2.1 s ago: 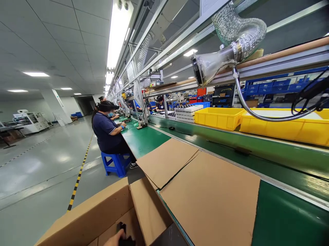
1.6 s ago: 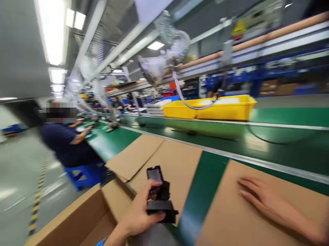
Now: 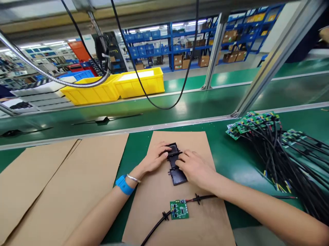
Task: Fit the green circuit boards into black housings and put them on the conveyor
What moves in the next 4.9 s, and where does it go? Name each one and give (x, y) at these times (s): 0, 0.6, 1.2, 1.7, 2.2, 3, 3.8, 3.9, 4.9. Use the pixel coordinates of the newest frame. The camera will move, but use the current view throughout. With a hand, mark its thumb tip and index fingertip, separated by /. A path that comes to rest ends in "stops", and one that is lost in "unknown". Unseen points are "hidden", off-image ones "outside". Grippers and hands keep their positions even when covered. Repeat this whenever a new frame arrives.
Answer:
black plastic housing: (178, 177) (184, 175) (178, 177) (181, 177) (181, 179) (181, 179) (180, 181) (181, 182) (186, 181)
green circuit board with cables: (179, 209) (181, 186) (179, 177) (181, 178) (181, 181) (180, 180) (180, 184) (181, 184) (186, 181)
right hand: (183, 169)/(181, 174) (193, 186)/(188, 182) (185, 173)/(180, 173) (185, 175)/(185, 176) (185, 179)/(185, 179) (184, 179)/(183, 180) (178, 177)/(180, 171) (175, 174)/(177, 171) (198, 185)/(190, 170)

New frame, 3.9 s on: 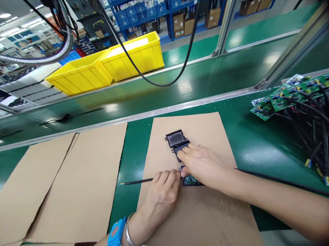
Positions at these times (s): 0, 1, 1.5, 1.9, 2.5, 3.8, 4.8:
black plastic housing: (190, 177) (196, 176) (195, 176) (196, 175) (196, 176) (193, 173) (179, 141)
green circuit board with cables: (190, 178) (197, 175) (196, 176) (197, 176) (197, 177) (194, 172) (181, 140)
left hand: (173, 182)/(180, 174) (187, 188)/(196, 183) (186, 190)/(196, 184) (183, 189)/(198, 179) (185, 194)/(200, 173) (192, 188)/(201, 175) (142, 145)/(145, 146)
right hand: (182, 167)/(185, 164) (211, 181)/(201, 163) (211, 172)/(212, 179) (213, 170)/(212, 178) (214, 172)/(208, 176) (212, 177)/(204, 164) (212, 130)/(202, 133)

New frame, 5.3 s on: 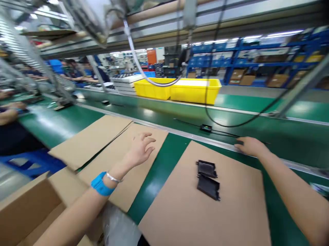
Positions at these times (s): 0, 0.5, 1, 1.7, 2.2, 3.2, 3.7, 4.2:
black plastic housing: (206, 128) hidden hidden hidden hidden hidden (160, 116) (160, 116)
green circuit board with cables: (206, 128) hidden hidden hidden hidden hidden (161, 116) (161, 116)
open cardboard box: (39, 208) outside outside outside outside outside (33, 221) hidden
bunch of black plastic housings: hidden outside outside outside outside outside outside (141, 150)
left hand: (154, 146)/(156, 142) outside outside outside outside outside outside (139, 147)/(141, 145)
right hand: (236, 140)/(240, 143) (82, 206)/(84, 205) outside outside outside outside outside unknown

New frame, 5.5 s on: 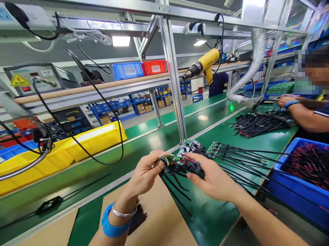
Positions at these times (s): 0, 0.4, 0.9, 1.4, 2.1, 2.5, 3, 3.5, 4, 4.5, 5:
black plastic housing: (137, 220) (137, 220) (137, 220) (137, 220) (137, 220) (137, 220) (136, 225) (145, 231) (145, 234) (143, 234) (145, 231)
green circuit board with cables: (172, 161) (141, 176) (154, 208) (156, 228) (155, 227) (134, 225) (122, 222) (132, 226) (132, 228) (132, 227) (136, 223)
green circuit board with cables: hidden hidden (158, 226) (161, 245) (157, 238) (151, 239) stops
bunch of green circuit boards with cables: (172, 164) (129, 181) outside outside outside outside stops
left hand: (163, 162)/(170, 159) (154, 175)/(146, 163) unknown
right hand: (194, 172)/(188, 156) (176, 188)/(171, 190) (155, 224)/(155, 206) (158, 232)/(161, 223) (159, 235)/(154, 228) (139, 223)/(152, 222) (134, 217)/(126, 217) (139, 220)/(133, 221) (139, 223)/(139, 223) (138, 223)/(138, 224) (136, 226)/(134, 221)

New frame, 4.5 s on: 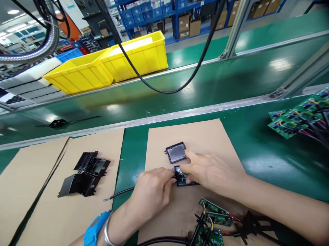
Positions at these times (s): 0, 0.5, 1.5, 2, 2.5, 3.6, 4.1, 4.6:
black plastic housing: (185, 176) (187, 175) (189, 177) (187, 177) (186, 178) (191, 180) (157, 99) (120, 108)
black plastic housing: (176, 152) (176, 152) (176, 152) (176, 152) (176, 152) (176, 152) (176, 152) (177, 160)
green circuit board with cables: (183, 176) (188, 175) (188, 177) (186, 177) (184, 178) (192, 181) (157, 99) (120, 107)
left hand: (170, 177)/(172, 182) (166, 180)/(171, 182) (185, 191)/(189, 185) (181, 192)/(190, 185) (179, 194)/(190, 182) (186, 199)/(196, 177) (138, 111)/(141, 105) (179, 178)/(179, 153)
right hand: (189, 174)/(189, 176) (188, 177)/(186, 172) (194, 191)/(188, 172) (211, 178)/(212, 177) (213, 176)/(206, 182) (205, 175)/(205, 180) (206, 91)/(207, 86) (228, 221)/(227, 211)

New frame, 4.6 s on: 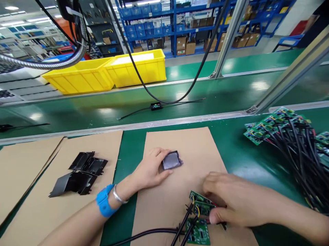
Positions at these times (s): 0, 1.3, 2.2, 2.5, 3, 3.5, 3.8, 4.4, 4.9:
black plastic housing: (171, 161) (171, 178) (175, 184) (174, 185) (175, 184) (174, 185) (176, 182) (180, 182) (182, 181)
green circuit board with cables: (201, 200) (168, 175) (173, 183) (172, 183) (175, 184) (175, 184) (174, 181) (181, 181) (182, 181)
left hand: (173, 176)/(174, 154) (173, 180)/(171, 180) (169, 195)/(170, 177) (163, 191)/(163, 187) (157, 188)/(165, 190) (155, 187)/(163, 190) (159, 183)/(164, 187) (170, 197)/(182, 188) (169, 192)/(180, 191)
right hand: (212, 209)/(211, 201) (184, 182)/(175, 178) (178, 184)/(178, 184) (178, 183)/(179, 185) (178, 188)/(177, 184) (174, 184)/(173, 178) (168, 185)/(167, 172) (199, 180)/(195, 174) (200, 179)/(198, 187)

